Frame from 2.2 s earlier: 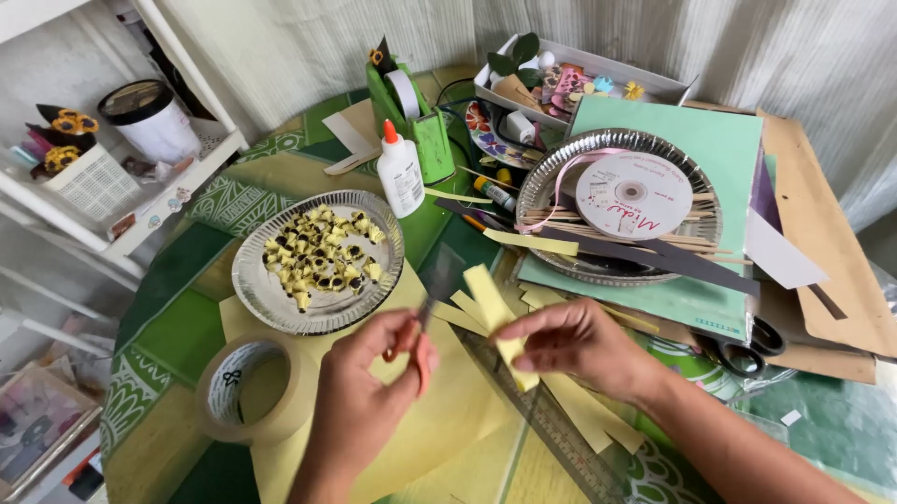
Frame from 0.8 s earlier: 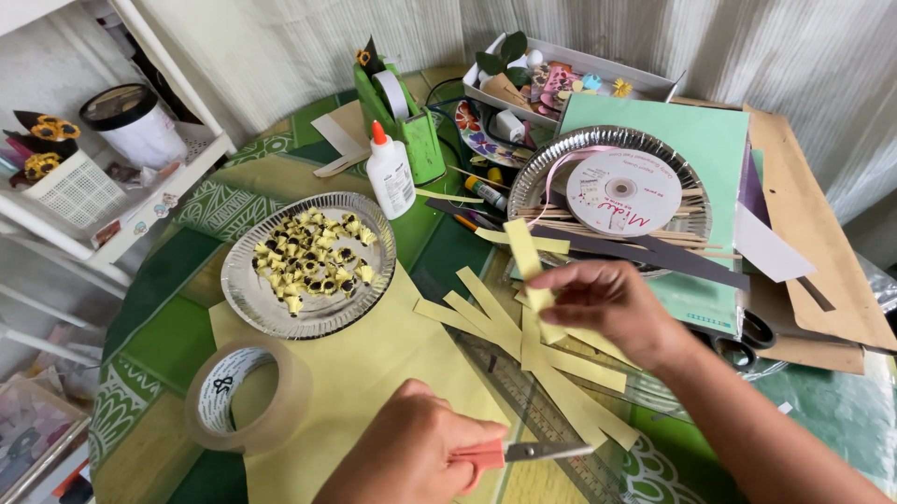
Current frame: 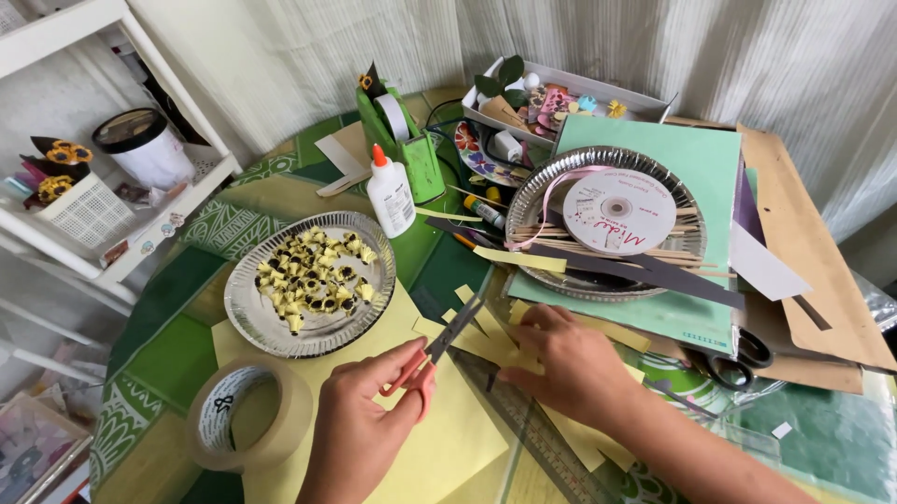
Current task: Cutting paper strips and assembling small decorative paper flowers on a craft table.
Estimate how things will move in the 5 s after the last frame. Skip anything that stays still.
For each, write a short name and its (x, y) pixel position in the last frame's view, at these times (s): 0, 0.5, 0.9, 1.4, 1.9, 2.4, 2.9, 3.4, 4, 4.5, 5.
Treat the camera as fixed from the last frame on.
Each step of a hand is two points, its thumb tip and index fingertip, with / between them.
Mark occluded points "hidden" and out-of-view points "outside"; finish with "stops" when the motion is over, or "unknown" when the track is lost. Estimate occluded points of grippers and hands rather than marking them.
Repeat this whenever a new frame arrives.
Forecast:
orange-handled scissors: (432, 353) (435, 347) (432, 344) (435, 342) (436, 344) (448, 348) (516, 405) (482, 359) (437, 343) (436, 340) (422, 339)
yellow paper strip: hidden (487, 334) (516, 332) (543, 361) (546, 335) (549, 329) (495, 349) (513, 336) (491, 400) stops
left hand: (428, 379)/(429, 345) (429, 377)/(432, 341) (430, 375)/(428, 337) (432, 374)/(432, 335) (434, 374)/(432, 335) (450, 373)/(435, 331) (489, 398)/(503, 378) (503, 396)/(481, 369) (457, 370)/(435, 343) (452, 366)/(434, 341) (443, 362)/(427, 338)
right hand: (500, 376)/(512, 342) (519, 347)/(516, 354) (528, 331)/(525, 333) (536, 318)/(520, 310) (523, 332)/(530, 289) (542, 314)/(533, 297) (505, 366)/(499, 337) (511, 354)/(504, 331) (477, 404)/(488, 409) (477, 409)/(491, 421) (481, 406)/(464, 339)

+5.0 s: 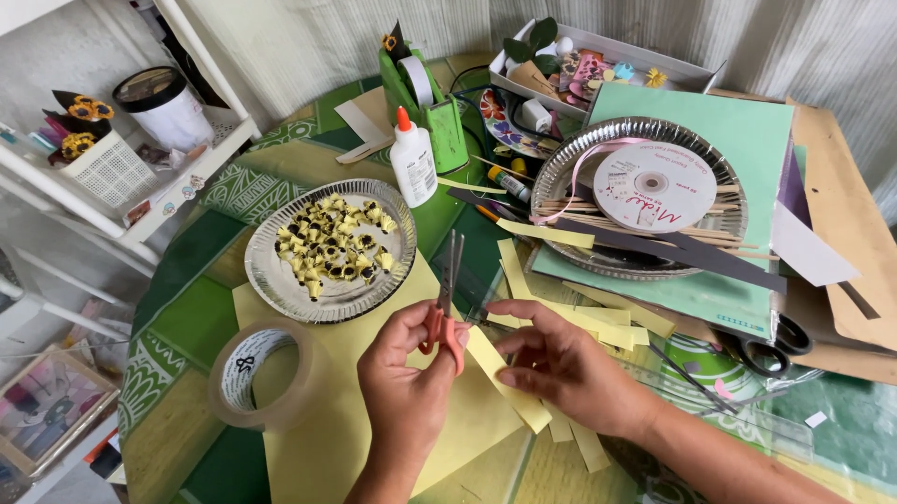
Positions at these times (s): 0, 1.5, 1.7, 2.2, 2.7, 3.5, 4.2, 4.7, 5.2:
orange-handled scissors: (444, 308) (496, 393) (503, 399) (504, 399) (518, 451) (483, 346) (553, 403) (576, 417) (506, 339)
yellow paper strip: (507, 378) (532, 320) (532, 318) (531, 317) (535, 312) hidden hidden hidden hidden
yellow paper strip: hidden (556, 406) (556, 406) (556, 406) (556, 406) (548, 379) (551, 306) (505, 313) (536, 343)
left hand: (464, 333)/(450, 308) (477, 415)/(488, 374) (477, 422)/(495, 375) (470, 424)/(495, 369) (475, 447)/(511, 455) (468, 379)/(480, 335) (546, 382)/(533, 366) (540, 411)/(558, 398) (528, 377)/(513, 355)
right hand: (501, 379)/(486, 311) (537, 340)/(520, 312) (537, 336)/(522, 308) (534, 336)/(519, 309) (542, 325)/(524, 300) (516, 357)/(565, 343) (549, 323)/(547, 325) (536, 337)/(528, 322) (536, 346)/(521, 318)

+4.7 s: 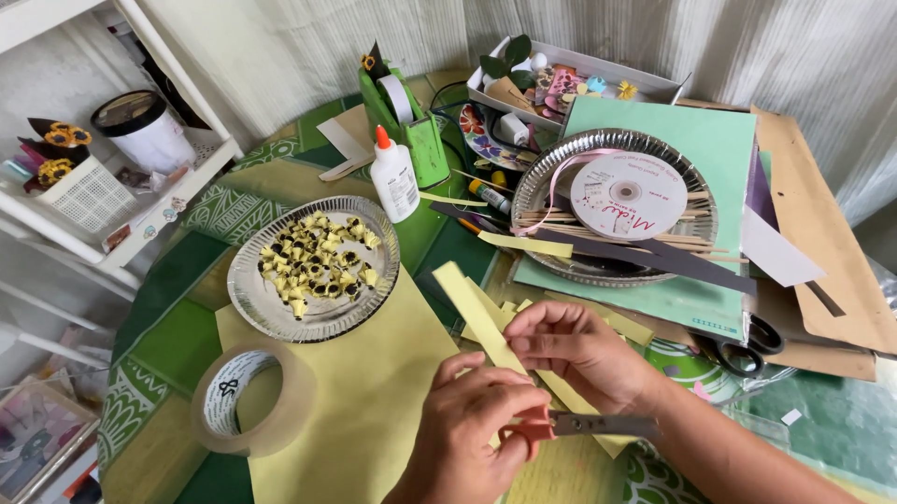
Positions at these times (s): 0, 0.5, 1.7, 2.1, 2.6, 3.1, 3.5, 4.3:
orange-handled scissors: (558, 424) (488, 350) (429, 328) (427, 325) (420, 323) (464, 409) (468, 407) (487, 419)
yellow paper strip: (484, 325) (514, 354) (491, 384) (491, 386) (485, 388) (530, 315) (519, 323) (513, 339)
left hand: (524, 420)/(539, 407) (511, 387)/(495, 365) (460, 356)/(437, 334) (456, 355)/(436, 334) (449, 351)/(430, 332) (447, 429)/(447, 404) (446, 432)/(451, 404) (457, 441)/(482, 399)
right hand: (518, 346)/(510, 332) (518, 355)/(502, 329) (489, 384)/(499, 375) (488, 386)/(494, 367) (491, 396)/(478, 393) (535, 339)/(522, 308) (530, 358)/(509, 317) (519, 372)/(498, 330)

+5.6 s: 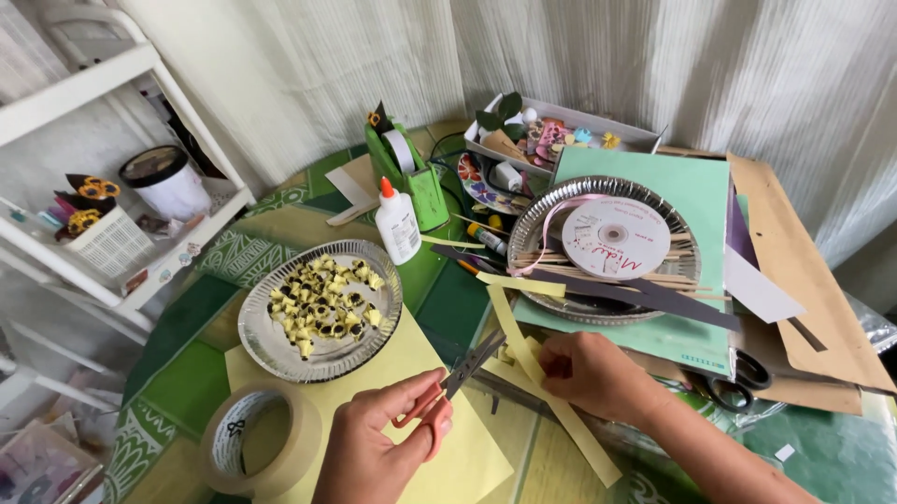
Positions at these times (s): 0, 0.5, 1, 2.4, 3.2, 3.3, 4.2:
orange-handled scissors: (448, 385) (509, 463) (465, 394) (430, 375) (397, 359) (399, 362) (381, 353)
yellow paper strip: (547, 385) (518, 379) (511, 356) (495, 441) (470, 433) (473, 434) (459, 428)
left hand: (439, 418)/(449, 377) (501, 427)/(508, 434) (504, 419)/(481, 398) (460, 396)/(438, 380) (431, 383)/(410, 366) (432, 383)/(413, 365) (416, 378)/(395, 360)
right hand: (558, 382)/(553, 383) (523, 394)/(532, 393) (513, 379)/(506, 355) (481, 435)/(510, 454) (485, 451)/(469, 441) (488, 454)/(469, 442) (492, 473)/(467, 465)

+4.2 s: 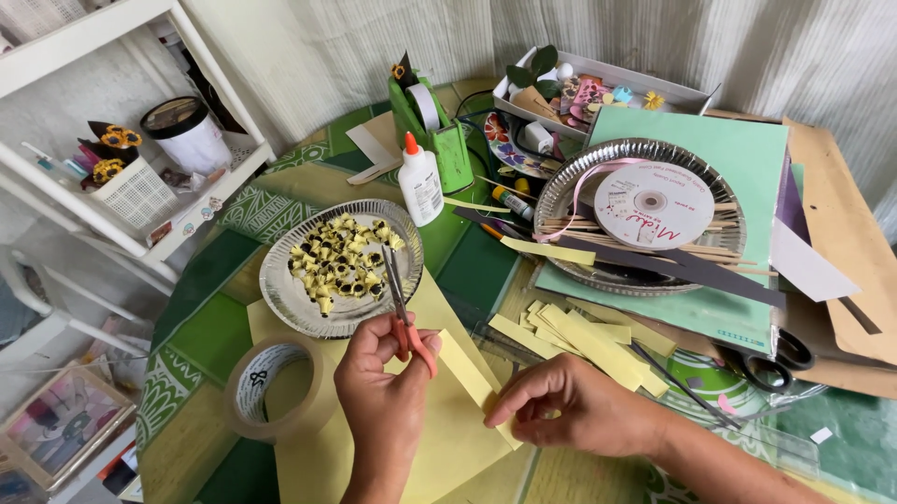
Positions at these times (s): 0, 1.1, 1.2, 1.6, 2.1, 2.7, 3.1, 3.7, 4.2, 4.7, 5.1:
orange-handled scissors: (401, 312) (490, 391) (491, 392) (497, 397) (498, 383) (499, 366) (478, 340) (462, 329) (484, 343) (515, 351) (530, 381)
yellow paper strip: (479, 389) (534, 299) (531, 300) (520, 313) (535, 301) hidden hidden hidden hidden hidden hidden
short yellow paper strip: (548, 251) (548, 251) (548, 251) (548, 251) (548, 251) (548, 251) (535, 245) (521, 263) hidden hidden hidden
long dark gray paper strip: (666, 267) (666, 267) (666, 267) (666, 267) (666, 267) (666, 267) (666, 267) (666, 267) (651, 259) (651, 257) (631, 235)
left hand: (436, 339)/(415, 320) (446, 428)/(468, 382) (449, 427)/(469, 382) (455, 430)/(475, 391) (514, 477)/(514, 470) (502, 417)/(475, 393) (484, 377)/(445, 381) (485, 350)/(449, 379) (499, 376)/(472, 404) (496, 383)/(465, 399) (519, 398)/(500, 419)
right hand: (509, 435)/(484, 426) (563, 328)/(539, 326) (555, 337)/(536, 329) (537, 353)/(523, 344) (558, 340)/(543, 336) (611, 273)/(602, 252) (544, 252)/(541, 234) (528, 273)/(534, 271) (645, 305)/(645, 277) (707, 286)/(693, 266) (678, 258)/(666, 257)

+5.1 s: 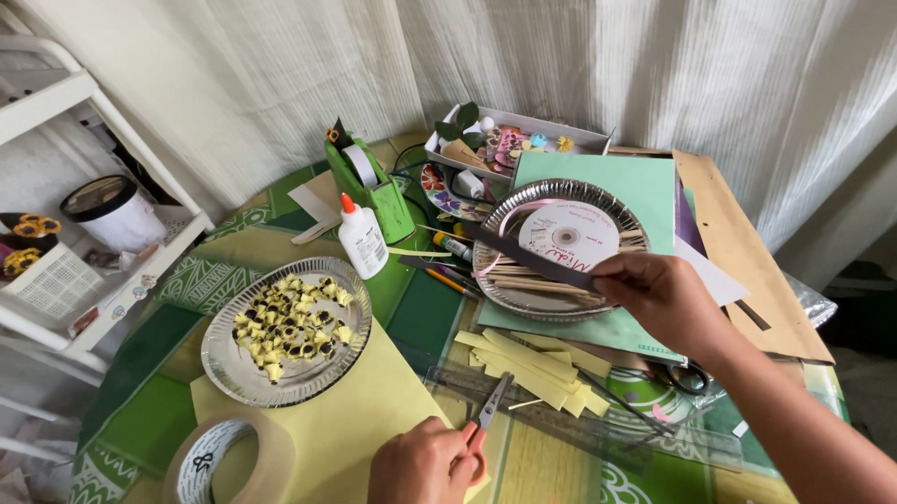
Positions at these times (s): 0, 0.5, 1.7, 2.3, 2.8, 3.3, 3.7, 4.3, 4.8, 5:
long dark gray paper strip: (554, 269) (417, 383) (521, 407) (496, 444) (497, 448) (464, 428) (449, 428) (432, 419) (443, 419) (450, 418)
left hand: (479, 437)/(463, 462) (439, 409)/(443, 382) (508, 435)/(497, 433) (479, 424)/(483, 398) (472, 426)/(479, 421) (438, 416)/(439, 414) (412, 405)/(410, 402) (384, 395)/(379, 389) (403, 409)/(403, 402) (427, 426)/(428, 405)
right hand: (600, 283)/(590, 283) (475, 442)/(472, 442) (519, 403)/(503, 352) (500, 447)/(481, 370) (497, 454)/(479, 373) (489, 462)/(472, 384) (487, 469)/(461, 398) (501, 410)/(468, 424) (503, 411)/(485, 437) (505, 407)/(480, 434)

